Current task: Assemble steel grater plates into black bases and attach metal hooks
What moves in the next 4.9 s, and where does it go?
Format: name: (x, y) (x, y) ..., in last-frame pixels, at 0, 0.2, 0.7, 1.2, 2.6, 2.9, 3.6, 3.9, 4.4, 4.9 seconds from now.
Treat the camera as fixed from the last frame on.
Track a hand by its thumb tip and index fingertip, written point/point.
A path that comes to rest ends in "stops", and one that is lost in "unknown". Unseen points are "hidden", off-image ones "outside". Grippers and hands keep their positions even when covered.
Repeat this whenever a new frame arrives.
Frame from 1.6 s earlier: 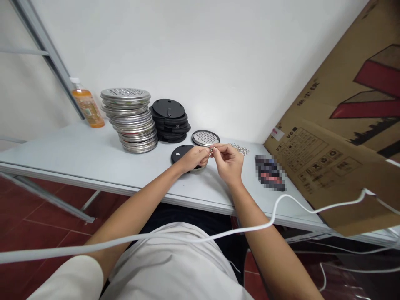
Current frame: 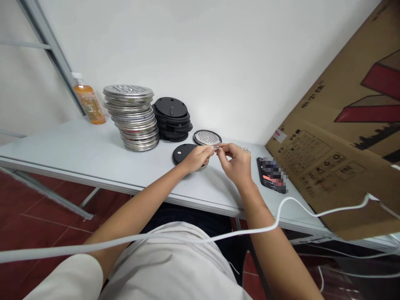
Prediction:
left hand: (215, 147)/(209, 157) (215, 148)/(208, 157) (217, 149)/(211, 157) (217, 149)/(211, 159) (216, 150)/(212, 161) (217, 151)/(213, 161) (218, 148)/(215, 157) (221, 151)/(216, 160) (215, 150)/(208, 158) (221, 152)/(220, 163)

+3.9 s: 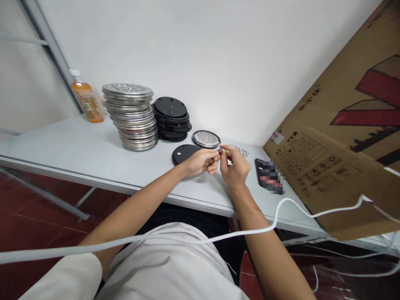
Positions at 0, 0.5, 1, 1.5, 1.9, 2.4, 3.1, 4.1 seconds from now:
left hand: (220, 151)/(215, 160) (214, 150)/(207, 158) (220, 152)/(219, 163) (216, 148)/(212, 161) (214, 153)/(208, 161) stops
right hand: (224, 153)/(220, 156) (217, 154)/(217, 157) (221, 149)/(223, 156) (218, 153)/(211, 152) (217, 154)/(213, 153) (218, 154)/(216, 155) (217, 155)/(215, 155) (219, 154)/(216, 145)

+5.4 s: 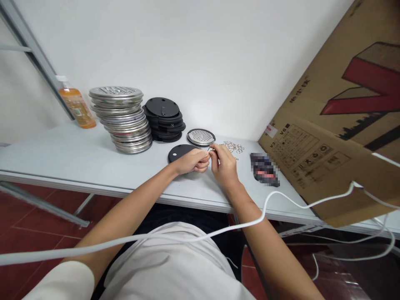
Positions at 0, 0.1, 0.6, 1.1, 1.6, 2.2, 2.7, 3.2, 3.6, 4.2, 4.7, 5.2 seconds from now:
left hand: (211, 155)/(199, 161) (212, 155)/(199, 161) (211, 155)/(197, 162) (210, 156)/(197, 162) (210, 156)/(197, 162) (211, 158)/(197, 162) (212, 160)/(198, 163) (213, 155)/(198, 162) (212, 153)/(199, 161) (210, 149)/(209, 161) (211, 148)/(203, 159) (211, 149)/(201, 160)
right hand: (213, 152)/(208, 148) (212, 152)/(208, 147) (213, 153)/(208, 149) (213, 153)/(208, 151) (212, 153)/(210, 145) (211, 154)/(206, 152) (210, 155)/(208, 154) (212, 153)/(207, 147) (213, 151)/(213, 149) (214, 151)/(214, 152) stops

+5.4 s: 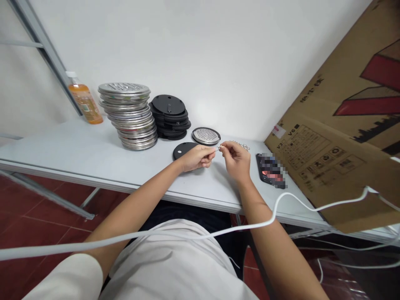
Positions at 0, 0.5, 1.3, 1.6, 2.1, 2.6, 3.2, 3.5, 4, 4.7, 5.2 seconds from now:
small metal hook: (218, 148) (214, 145) (215, 148) (214, 152) (217, 148) (214, 146) (215, 146) (218, 148) (215, 157) (208, 158) (208, 156)
left hand: (218, 147)/(210, 158) (211, 139)/(208, 144) (213, 142)/(208, 148) (218, 148)/(214, 151) (217, 155)/(219, 148) (216, 149)/(214, 152) (213, 146)/(210, 140) (204, 147)/(205, 141) (201, 156)/(205, 155) stops
right hand: (222, 147)/(220, 148) (220, 149)/(220, 148) (221, 148)/(222, 146) (216, 152)/(215, 152) (220, 148)/(218, 149) (216, 147)/(213, 142) (217, 149)/(214, 144) (221, 147)/(219, 146) (216, 154)/(219, 154) (209, 161)/(209, 159) (208, 156)/(209, 156)

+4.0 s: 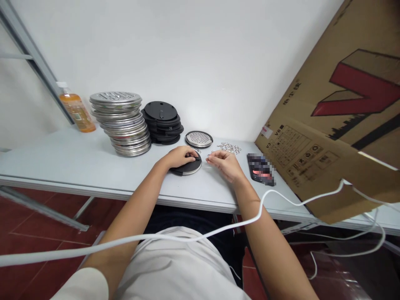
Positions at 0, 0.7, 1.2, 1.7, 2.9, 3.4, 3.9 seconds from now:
left hand: (194, 159)/(198, 158) (194, 159)/(197, 157) (195, 159)/(198, 158) (195, 159)/(198, 157) (197, 163)/(198, 161) (200, 166)/(198, 163) (201, 167)/(198, 164)
right hand: (208, 157)/(210, 157) (202, 163)/(202, 162) (201, 159)/(202, 159) (203, 160)/(203, 158) (203, 163)/(202, 159) stops

